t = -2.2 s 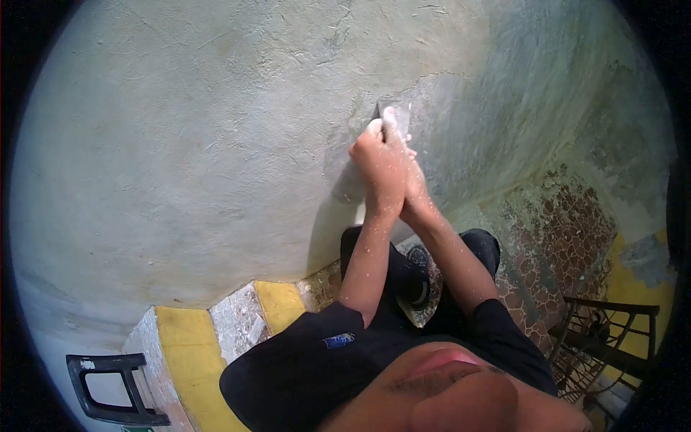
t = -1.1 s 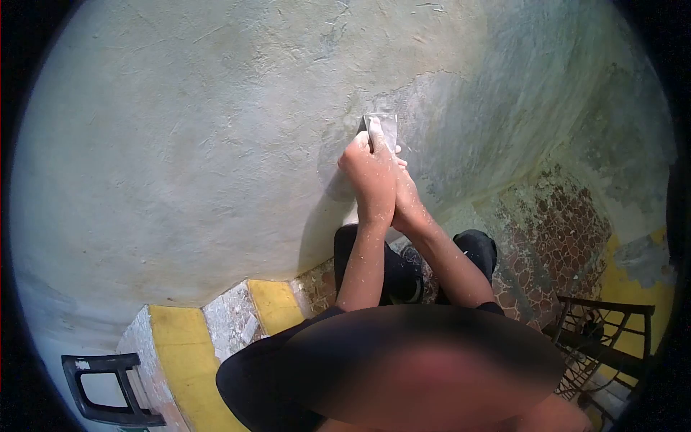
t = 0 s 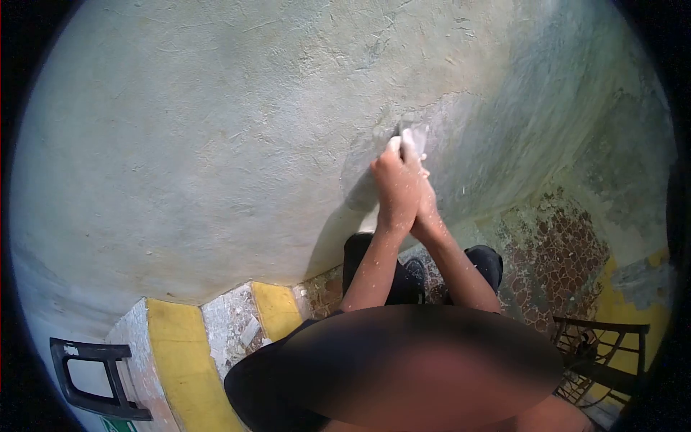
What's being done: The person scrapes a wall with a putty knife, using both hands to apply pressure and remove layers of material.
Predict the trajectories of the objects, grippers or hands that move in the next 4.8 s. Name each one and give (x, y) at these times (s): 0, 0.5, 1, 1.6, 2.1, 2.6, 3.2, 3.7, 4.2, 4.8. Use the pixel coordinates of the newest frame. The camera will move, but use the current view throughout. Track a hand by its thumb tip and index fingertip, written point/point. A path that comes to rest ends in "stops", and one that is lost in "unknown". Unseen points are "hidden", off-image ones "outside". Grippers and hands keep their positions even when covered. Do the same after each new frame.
metal putty knife: (412, 139) (384, 149) (417, 115) (378, 154) (398, 98) (380, 161) (395, 109) (418, 142) (401, 135) (457, 89)
left hand: (409, 133)/(415, 155) (377, 143)/(389, 167) (410, 106)/(420, 129) (369, 149)/(379, 174) (390, 88)/(395, 117) (372, 156)/(380, 178) (386, 111)/(391, 127) (418, 150)/(419, 159) (396, 134)/(399, 153) (453, 99)/(456, 109)
right hand: (394, 171)/(393, 164) (380, 175)/(368, 179) (408, 154)/(396, 141) (373, 183)/(360, 185) (381, 135)/(370, 125) (377, 192)/(368, 184) (387, 141)/(372, 135) (417, 172)/(400, 165) (399, 165)/(385, 164) (442, 119)/(429, 112)

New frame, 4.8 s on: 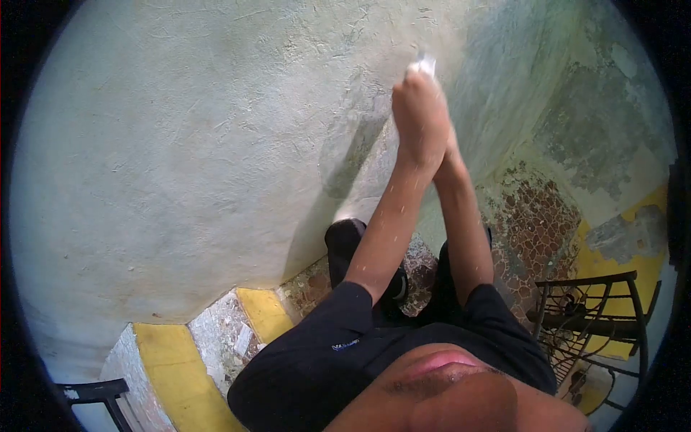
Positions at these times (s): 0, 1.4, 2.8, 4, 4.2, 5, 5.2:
metal putty knife: (425, 70) (393, 113) (402, 84) (416, 47) (385, 103) (403, 59) (421, 41)
left hand: (423, 79)/(425, 87) (391, 114)/(398, 128) (395, 77)/(396, 93) (411, 49)/(412, 64) (386, 103)/(390, 115) (403, 59)/(404, 72) (415, 40)/(414, 52)
right hand: (413, 97)/(399, 93) (401, 130)/(388, 147) (390, 114)/(386, 108) (390, 110)/(377, 104) (384, 129)/(371, 128) (406, 97)/(393, 94) (416, 71)/(402, 66)

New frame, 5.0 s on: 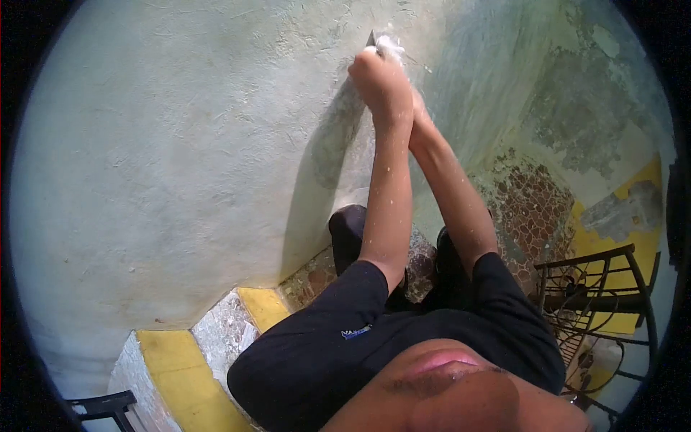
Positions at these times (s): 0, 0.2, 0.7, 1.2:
metal putty knife: (385, 49) (401, 31) (385, 98) (385, 87)
left hand: (385, 48)/(387, 60) (395, 30)/(395, 42) (381, 97)/(387, 109) (385, 91)/(389, 101)
right hand: (390, 85)/(378, 83) (399, 60)/(385, 56) (384, 117)/(372, 119) (377, 105)/(367, 109)

